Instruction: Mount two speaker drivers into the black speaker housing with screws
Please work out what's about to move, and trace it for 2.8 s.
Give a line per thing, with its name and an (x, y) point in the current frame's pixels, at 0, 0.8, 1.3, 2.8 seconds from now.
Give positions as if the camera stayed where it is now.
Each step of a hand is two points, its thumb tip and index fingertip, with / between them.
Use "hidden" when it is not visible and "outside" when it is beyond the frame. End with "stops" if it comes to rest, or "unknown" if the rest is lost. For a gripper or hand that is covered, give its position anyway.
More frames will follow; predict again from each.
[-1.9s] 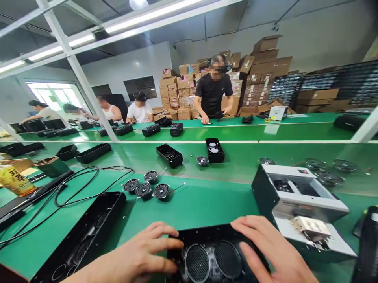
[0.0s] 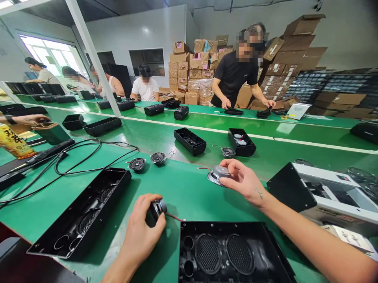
round speaker driver with red wire: (158, 209) (162, 213) (190, 229) (223, 246)
round speaker driver with red wire: (220, 175) (225, 192) (267, 238) (246, 247)
left hand: (162, 214)/(162, 202) (159, 226)/(162, 217) (181, 243)/(184, 214) (201, 263)/(211, 246)
right hand: (219, 179)/(227, 176) (222, 197)/(221, 186) (284, 253)/(263, 219) (250, 263)/(242, 240)

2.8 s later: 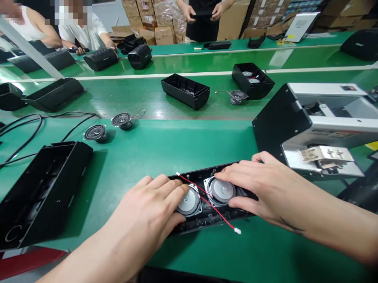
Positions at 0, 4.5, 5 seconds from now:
round speaker driver with red wire: (188, 200) (229, 203) (229, 203)
round speaker driver with red wire: (221, 189) (262, 209) (262, 209)
left hand: (178, 211)/(186, 197) (236, 230)/(257, 206) (233, 227)/(255, 205)

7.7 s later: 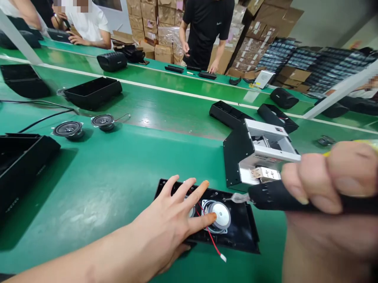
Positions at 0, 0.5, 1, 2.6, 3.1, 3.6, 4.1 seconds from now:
black electric screwdriver: (347, 158) (273, 160) (268, 161) outside outside (321, 168) (294, 148)
left hand: (191, 245)/(215, 217) (189, 244)/(218, 213) (189, 244)/(217, 213) (167, 220)/(188, 206) (176, 225)/(199, 212) (184, 236)/(199, 211) (181, 231)/(201, 210)

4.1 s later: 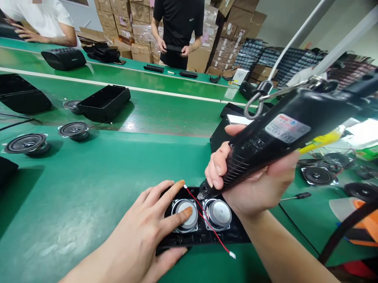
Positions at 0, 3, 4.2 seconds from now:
black electric screwdriver: (272, 141) (239, 152) (190, 138)
left hand: (175, 239)/(194, 212) (161, 254)/(182, 220) (168, 250)/(184, 218)

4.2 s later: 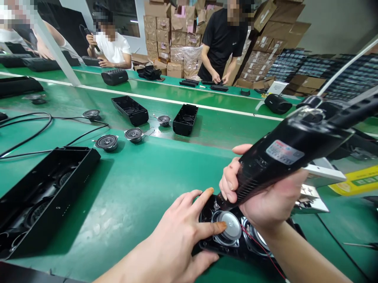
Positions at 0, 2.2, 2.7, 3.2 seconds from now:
black speaker housing: (185, 119) (168, 173) (160, 168) (150, 163)
left hand: (213, 256)/(230, 228) (147, 207)/(161, 209) unknown

